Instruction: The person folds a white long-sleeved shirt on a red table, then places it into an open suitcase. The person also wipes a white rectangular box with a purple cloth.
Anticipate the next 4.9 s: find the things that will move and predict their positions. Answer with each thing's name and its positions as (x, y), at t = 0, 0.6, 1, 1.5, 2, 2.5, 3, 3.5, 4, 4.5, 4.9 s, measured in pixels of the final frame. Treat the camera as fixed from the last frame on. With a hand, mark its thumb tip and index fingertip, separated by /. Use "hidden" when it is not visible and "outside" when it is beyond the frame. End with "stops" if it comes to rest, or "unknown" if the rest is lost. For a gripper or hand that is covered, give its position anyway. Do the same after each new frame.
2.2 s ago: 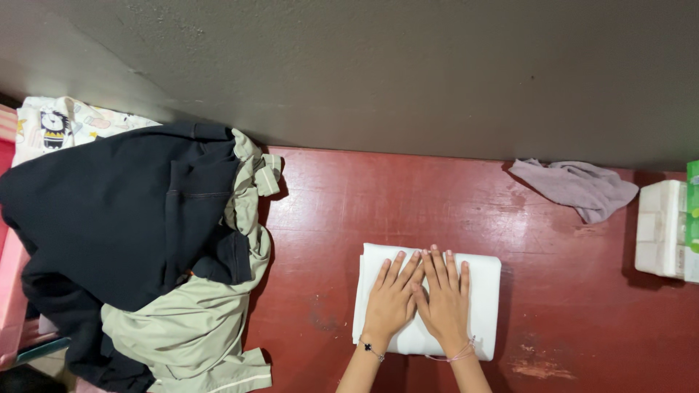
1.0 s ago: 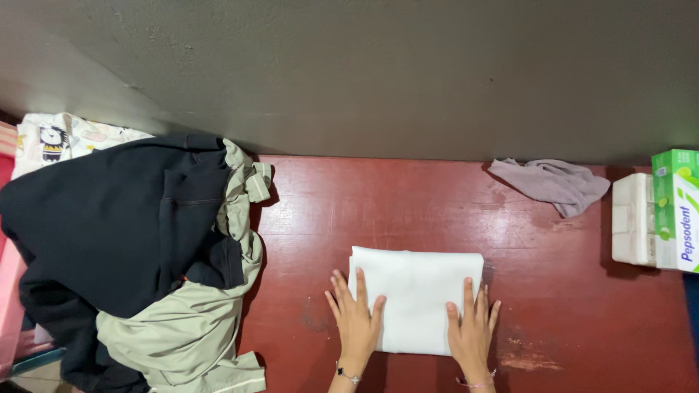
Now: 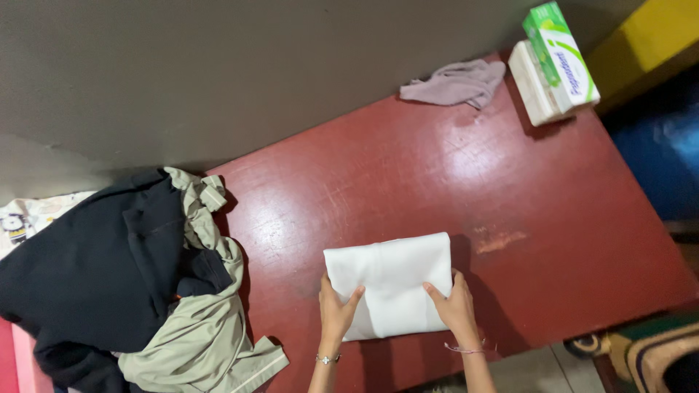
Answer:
folded white shirt: (389, 286) (423, 335) (472, 353) outside outside outside outside outside outside outside (682, 391)
left hand: (363, 287)/(335, 270) (397, 320)/(370, 285) (452, 331)/(434, 290) (677, 370)/(683, 319) (695, 368)/outside (644, 347)/(665, 340) outside (670, 391)/(681, 359) (658, 380)/(660, 347) outside/(698, 341) (643, 337)/(656, 333)
right hand: (425, 285)/(448, 270) (452, 350)/(480, 341) (497, 379)/(501, 370) outside outside outside outside outside outside outside outside

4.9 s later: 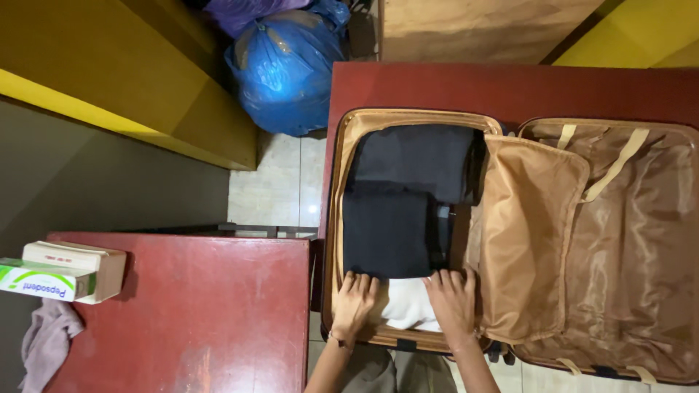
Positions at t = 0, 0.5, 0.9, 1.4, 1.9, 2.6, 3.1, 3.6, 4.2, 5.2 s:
folded white shirt: (408, 303) (402, 301) (403, 295) (412, 301) (416, 318) (409, 320) (407, 317) (415, 344) (415, 344) hidden
left hand: (369, 290)/(371, 277) (396, 325)/(383, 287) (406, 326)/(380, 276) (354, 306)/(342, 296) (350, 324)/(344, 323) (372, 321)/(376, 298) (371, 316)/(367, 291) outside outside outside
right hand: (423, 279)/(435, 279) (418, 298)/(432, 276) (404, 295)/(437, 260) (408, 320)/(424, 288) (393, 334)/(377, 309) (424, 319)/(442, 298) (408, 322)/(440, 291) (409, 339)/(436, 305) (271, 377)/(257, 347) (180, 338)/(145, 302)

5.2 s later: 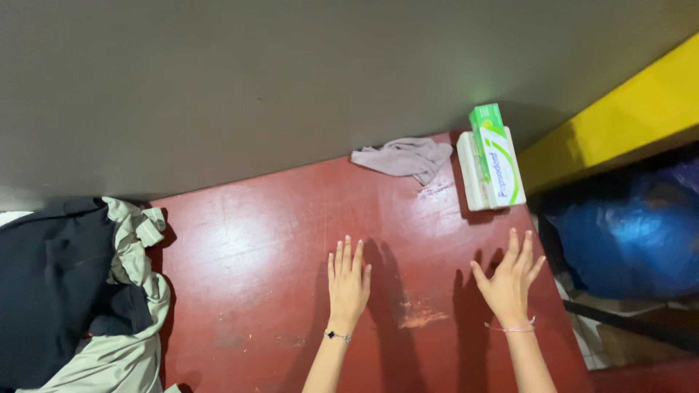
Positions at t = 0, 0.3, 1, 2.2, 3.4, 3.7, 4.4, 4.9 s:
white rectangular plastic box: (478, 172) (478, 172) (493, 176) (355, 246) (305, 284) (280, 297) (295, 317) (302, 313)
purple cloth: (406, 158) (406, 158) (406, 158) (406, 158) (406, 158) (406, 158) (362, 271) (373, 278)
green and white Pepsodent toothpaste box: (496, 155) (496, 155) (515, 160) (347, 261) (456, 268) stops
left hand: (368, 265)/(357, 240) (369, 262)/(359, 238) (353, 278)/(343, 253) (346, 286)/(329, 257) (347, 295)/(288, 272) (321, 300)/(261, 291) (303, 306)/(274, 286) (306, 314)/(271, 289)
right hand: (471, 263)/(516, 230) (468, 242)/(526, 205) (487, 215)/(537, 199) (387, 279)/(414, 232) (384, 248)/(385, 217) (356, 242)/(352, 208) (346, 302)/(352, 266) (372, 304)/(367, 284)

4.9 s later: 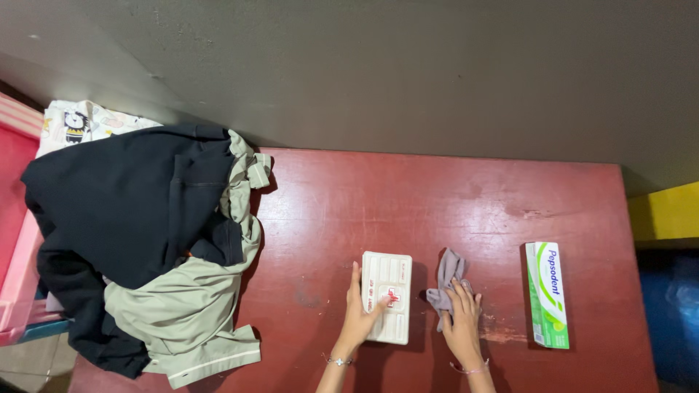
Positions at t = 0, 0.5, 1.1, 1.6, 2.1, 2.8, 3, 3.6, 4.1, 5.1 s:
white rectangular plastic box: (386, 298) (421, 301) (440, 284) (429, 280) (424, 277) (424, 276) (424, 277) (423, 291) (437, 297) (432, 291)
purple cloth: (449, 285) (454, 276) (457, 282) (439, 262) (428, 259) (432, 289) (425, 268) (433, 261) (440, 245) (436, 244)
left hand: (387, 299)/(352, 265) (416, 295)/(391, 258) (430, 290)/(414, 247) (422, 284)/(404, 245) (416, 281)/(397, 246) (414, 282)/(396, 244) (413, 285)/(395, 245) (414, 296)/(398, 257) (431, 301)/(413, 261) (424, 293)/(408, 255)
right hand: (446, 310)/(446, 288) (454, 287)/(456, 265) (447, 307)/(451, 276) (432, 275)/(439, 249) (429, 277)/(430, 250) (426, 304)/(432, 278) (425, 285)/(430, 260) (424, 277)/(439, 256) (432, 257)/(446, 233) (433, 264)/(438, 234)

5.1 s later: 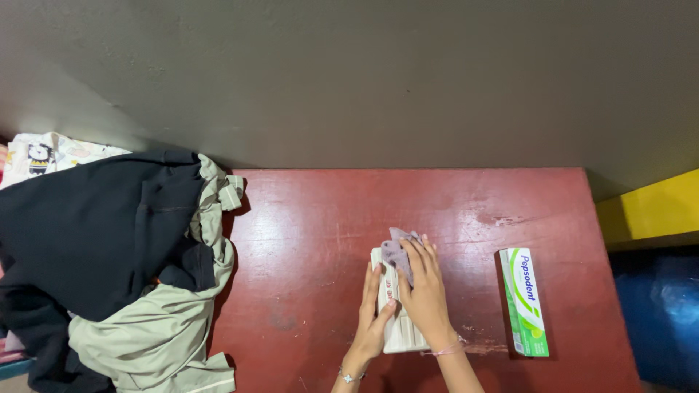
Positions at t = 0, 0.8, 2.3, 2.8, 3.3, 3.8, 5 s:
white rectangular plastic box: (400, 299) (389, 284) (384, 284) (385, 285) (407, 304) (373, 284) (384, 285)
purple cloth: (401, 252) (391, 276) (376, 281) (383, 263) (406, 249) (380, 297) (381, 280)
left hand: (393, 302)/(377, 266) (380, 294)/(362, 256) (370, 290)/(352, 259) (375, 290)/(359, 256) (398, 307)/(386, 269) (363, 288)/(347, 258) (375, 291)/(359, 257)
right hand: (399, 272)/(401, 243) (393, 299)/(389, 273) (378, 302)/(381, 274) (384, 284)/(380, 262) (399, 264)/(395, 243) (373, 313)/(370, 288) (381, 292)/(380, 270)

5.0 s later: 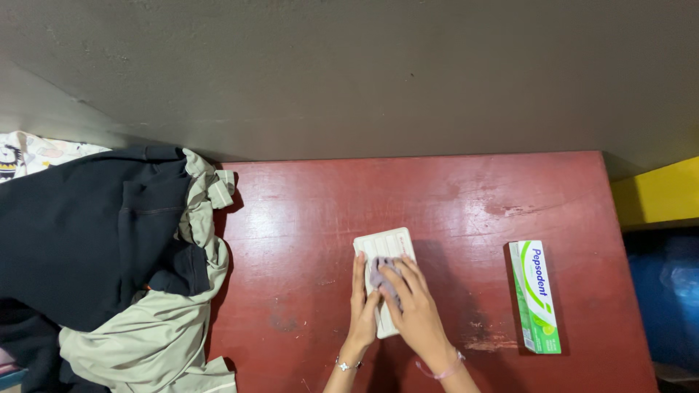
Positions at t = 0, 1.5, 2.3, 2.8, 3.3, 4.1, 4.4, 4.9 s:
white rectangular plastic box: (388, 282) (405, 294) (416, 292) (416, 289) (402, 282) (401, 287) (392, 283) (380, 279)
purple cloth: (386, 278) (443, 275) (453, 279) (451, 275) (412, 270) (403, 258) (393, 278) (384, 266)
left hand: (378, 289)/(361, 253) (385, 295)/(368, 259) (385, 290)/(386, 264) (416, 320)/(382, 265) (408, 319)/(376, 264) (404, 320)/(375, 271) (388, 314)/(369, 263) (377, 308)/(358, 264)
right hand: (385, 290)/(384, 268) (443, 278)/(446, 262) (446, 287)/(435, 272) (426, 288)/(440, 254) (395, 288)/(406, 254) (388, 272)/(392, 244) (383, 295)/(385, 268) (371, 284)/(371, 254)

